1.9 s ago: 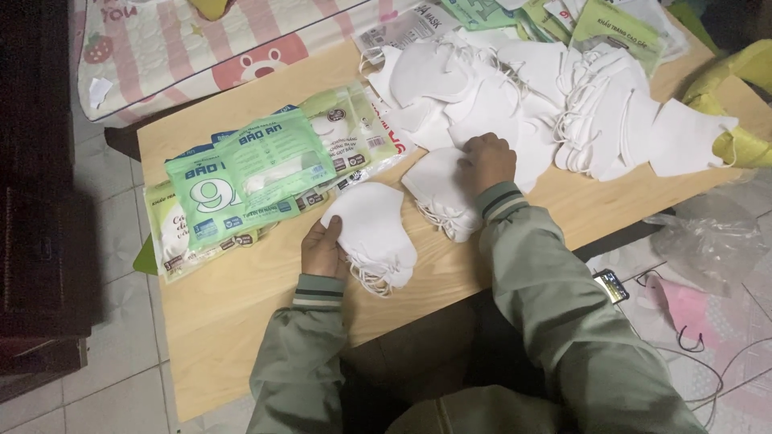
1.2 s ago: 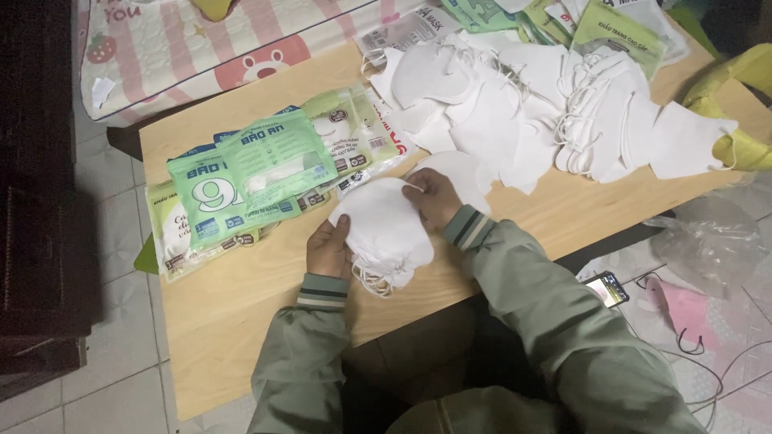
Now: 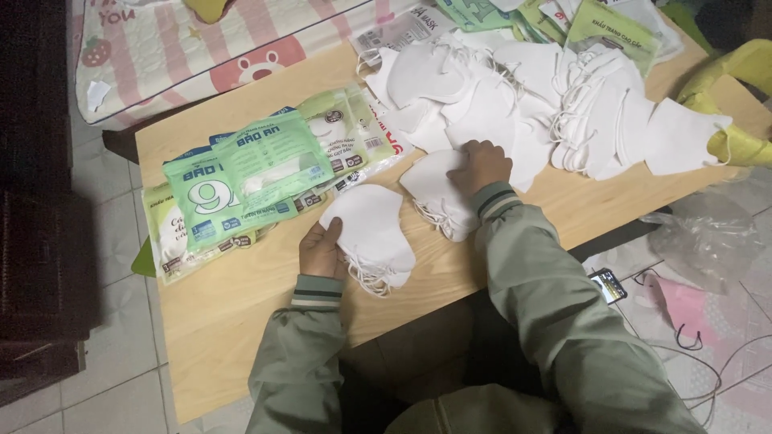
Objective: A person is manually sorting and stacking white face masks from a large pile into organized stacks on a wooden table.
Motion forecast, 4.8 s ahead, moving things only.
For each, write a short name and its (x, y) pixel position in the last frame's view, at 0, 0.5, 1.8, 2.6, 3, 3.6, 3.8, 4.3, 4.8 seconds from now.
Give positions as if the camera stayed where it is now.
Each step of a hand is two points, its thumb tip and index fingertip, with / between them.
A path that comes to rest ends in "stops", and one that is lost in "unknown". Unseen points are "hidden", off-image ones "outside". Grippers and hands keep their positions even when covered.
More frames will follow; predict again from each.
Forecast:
stack of white face masks: (370, 237) (371, 236) (369, 235) (368, 240) (377, 252) (368, 247) (372, 252) (373, 244) (372, 245)
white face mask: (438, 184) (437, 184) (429, 187) (417, 191) (384, 222) (368, 222) (383, 197) (371, 226) (372, 233)
left hand: (334, 222)/(334, 213) (333, 222)/(333, 214) (330, 223)/(332, 214) (330, 223)/(328, 215) (340, 224)/(341, 214) (323, 224)/(321, 215) (328, 222)/(327, 213) (315, 215)/(332, 219) (338, 230)/(340, 211)
right hand: (456, 174)/(468, 150) (459, 169)/(461, 154) (430, 165)/(431, 156) (430, 170)/(431, 161) (388, 202)/(392, 180) (400, 201)/(400, 185) (421, 174)/(416, 171) (394, 206)/(396, 201) (462, 175)/(477, 153)

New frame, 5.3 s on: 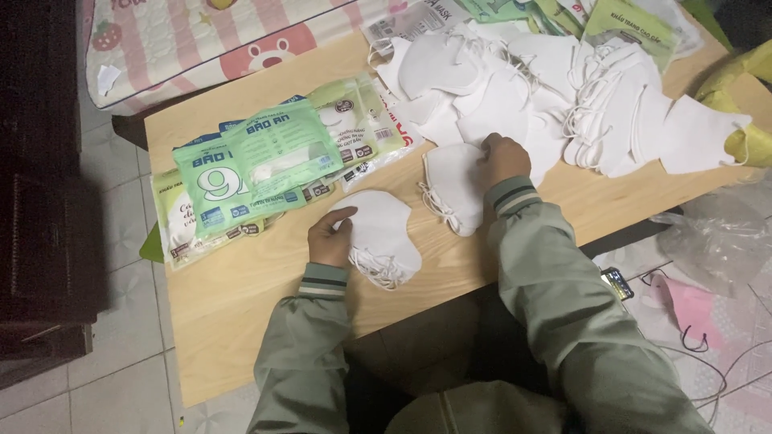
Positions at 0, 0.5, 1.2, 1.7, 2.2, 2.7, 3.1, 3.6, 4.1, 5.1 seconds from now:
white face mask: (456, 181) (400, 214) (378, 224) (371, 214) hidden hidden hidden hidden hidden hidden
white face mask: hidden hidden (454, 182) (456, 176) (393, 215) (382, 219) (380, 219) (377, 219) hidden hidden
white face mask: hidden hidden hidden hidden hidden (452, 183) (452, 183) (451, 179) (394, 213) (373, 222)
left hand: (347, 223)/(353, 209) (348, 207)/(349, 207) (346, 213)/(344, 215) (337, 213)/(341, 211) (350, 217)/(354, 211) (346, 216)/(351, 214) (345, 217)/(349, 214) (342, 219)/(345, 213) (349, 218)/(349, 210) (336, 217)/(335, 206)
right hand: (486, 160)/(487, 148) (422, 182)/(424, 172) (475, 174)/(488, 151) (479, 152)/(481, 143) (416, 186)/(416, 177) (463, 168)/(467, 152) (479, 174)/(483, 157) (471, 157)/(472, 147) (418, 185)/(416, 170) (399, 206)/(405, 189)

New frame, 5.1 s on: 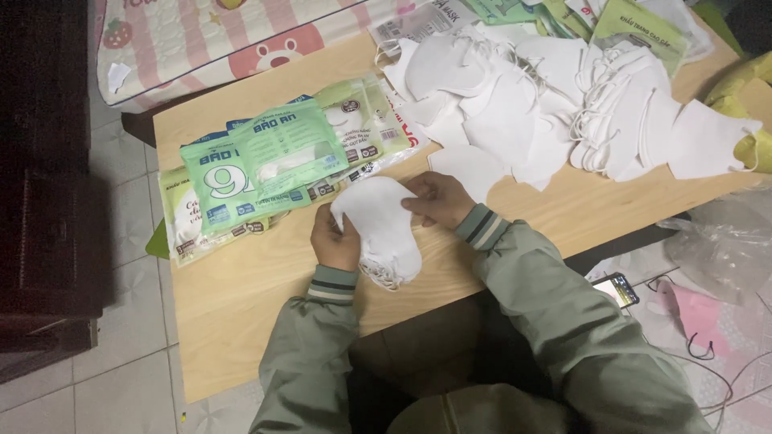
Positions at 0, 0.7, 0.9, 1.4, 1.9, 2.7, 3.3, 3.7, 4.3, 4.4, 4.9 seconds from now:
white face mask: (379, 219) (391, 190) (392, 197) (381, 218) (382, 219) hidden hidden hidden hidden hidden hidden
white face mask: (467, 168) (467, 168) (467, 168) (467, 168) (467, 168) (416, 212) (410, 217) (406, 226) (438, 175) (434, 190) (405, 220)
left hand: (341, 214)/(341, 202) (324, 212)/(326, 208) (336, 207)/(324, 192) (353, 209)/(357, 196) (352, 213)/(355, 200) (357, 206)/(359, 200) (342, 206)/(349, 204) (354, 206)/(357, 205) (344, 208)/(348, 207) (345, 207)/(351, 208) (354, 207)/(357, 209)
right hand: (406, 204)/(412, 187) (427, 179)/(422, 178) (423, 184)/(425, 188) (424, 182)/(427, 179) (486, 169)/(491, 152) (428, 174)/(424, 172) (433, 188)/(417, 173) (416, 201)/(408, 179) (462, 149)/(454, 139) (445, 160)/(437, 150) (414, 188)/(407, 183)

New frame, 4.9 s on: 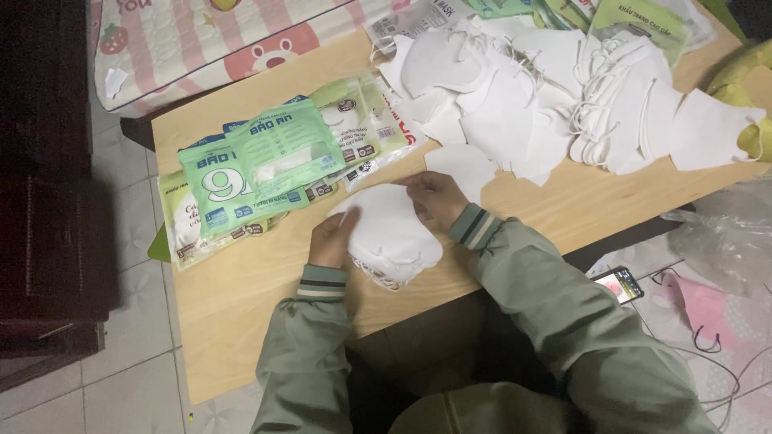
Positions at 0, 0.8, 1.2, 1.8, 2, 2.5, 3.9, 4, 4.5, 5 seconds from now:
white face mask: (391, 224) (383, 207) (374, 215) hidden hidden hidden hidden hidden hidden hidden
white face mask: (461, 166) (456, 182) (437, 169) (377, 219) (364, 226) (381, 246) hidden hidden hidden hidden
white face mask: hidden hidden hidden (471, 178) (452, 201) (449, 196) (386, 247) stops
white face mask: hidden hidden hidden hidden hidden hidden (506, 138) (506, 138) (502, 123) (420, 182)
left hand: (353, 212)/(356, 214) (332, 205)/(330, 205) (323, 205)/(310, 195) (355, 208)/(323, 185) (329, 209)/(270, 188) (330, 220)/(327, 207) (347, 228)/(345, 214) (346, 227)/(344, 213) (348, 227)/(347, 213) (346, 216)/(347, 211)
right hand: (412, 190)/(404, 185) (476, 157)/(479, 146) (460, 138)/(458, 135) (406, 181)/(404, 174) (455, 171)/(462, 158) (457, 177)/(463, 158) (490, 168)/(481, 151) (482, 159)/(472, 146) (475, 150)/(469, 136) (427, 154)/(435, 137)

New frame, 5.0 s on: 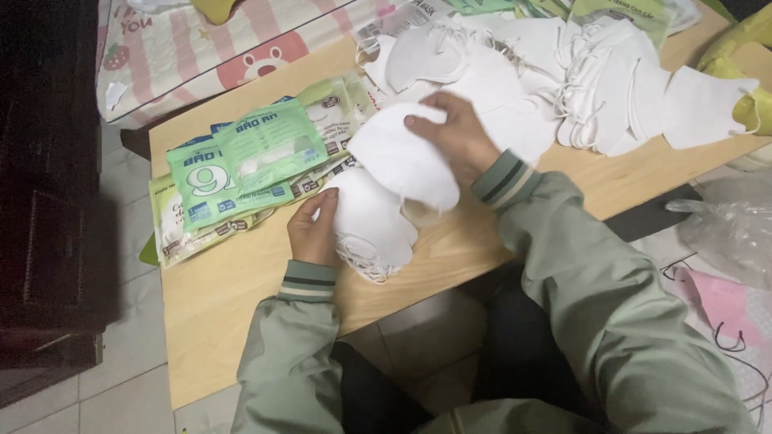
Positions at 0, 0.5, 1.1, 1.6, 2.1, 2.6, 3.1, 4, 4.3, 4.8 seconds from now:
stack of white face masks: (370, 227) (378, 240) (409, 239) (496, 187) (530, 179) (520, 183) (534, 186) (480, 172) stops
white face mask: (404, 154) (366, 211) (262, 194) (312, 204) (355, 213) (355, 217) (354, 218) (381, 237) hidden hidden
white face mask: hidden hidden hidden hidden hidden hidden (446, 161) (380, 224) (360, 214) (358, 212)
left hand: (331, 195)/(332, 192) (332, 198)/(329, 197) (224, 207)/(204, 220) unknown
right hand: (410, 126)/(417, 109) (371, 168)/(374, 163) (350, 277)/(333, 225) (404, 204)/(398, 186) (417, 158)/(422, 162) (442, 161)/(436, 152) (427, 154)/(425, 156) (383, 184)/(378, 184) (440, 141)/(440, 131) (449, 167)/(457, 136)

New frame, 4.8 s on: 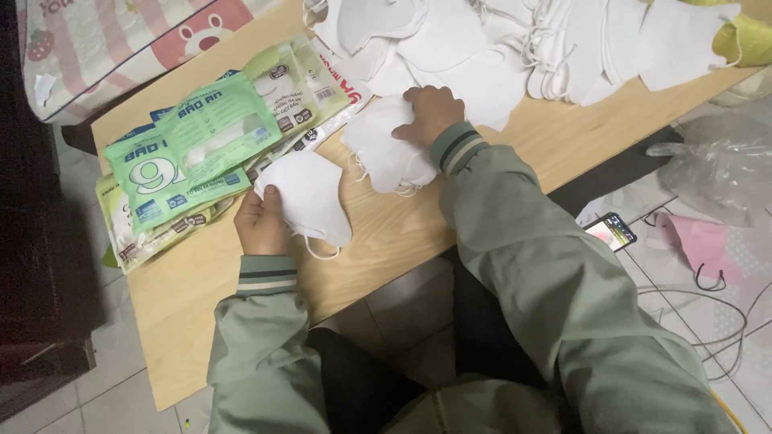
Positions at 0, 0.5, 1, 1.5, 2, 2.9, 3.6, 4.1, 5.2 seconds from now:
white face mask: (386, 140) (384, 134) (352, 168) (325, 201) (310, 197) (310, 198) hidden hidden hidden
white face mask: hidden hidden hidden (386, 131) (386, 131) (379, 137) (321, 182) (314, 196) (337, 214)
left hand: (269, 192)/(275, 185) (266, 191)/(273, 183) (270, 188)/(272, 180) (289, 190)/(292, 182) (269, 190)/(269, 183) (273, 191)/(275, 185) (271, 188)/(274, 182) (281, 192)/(278, 190) (299, 212)/(298, 207)
right hand: (401, 134)/(407, 98) (395, 96)/(392, 85) (358, 125)/(353, 118) (325, 169)/(322, 160) (401, 126)/(412, 97) (402, 116)/(402, 99) (349, 140)/(350, 133) (365, 299)/(355, 274) (418, 143)/(421, 115)

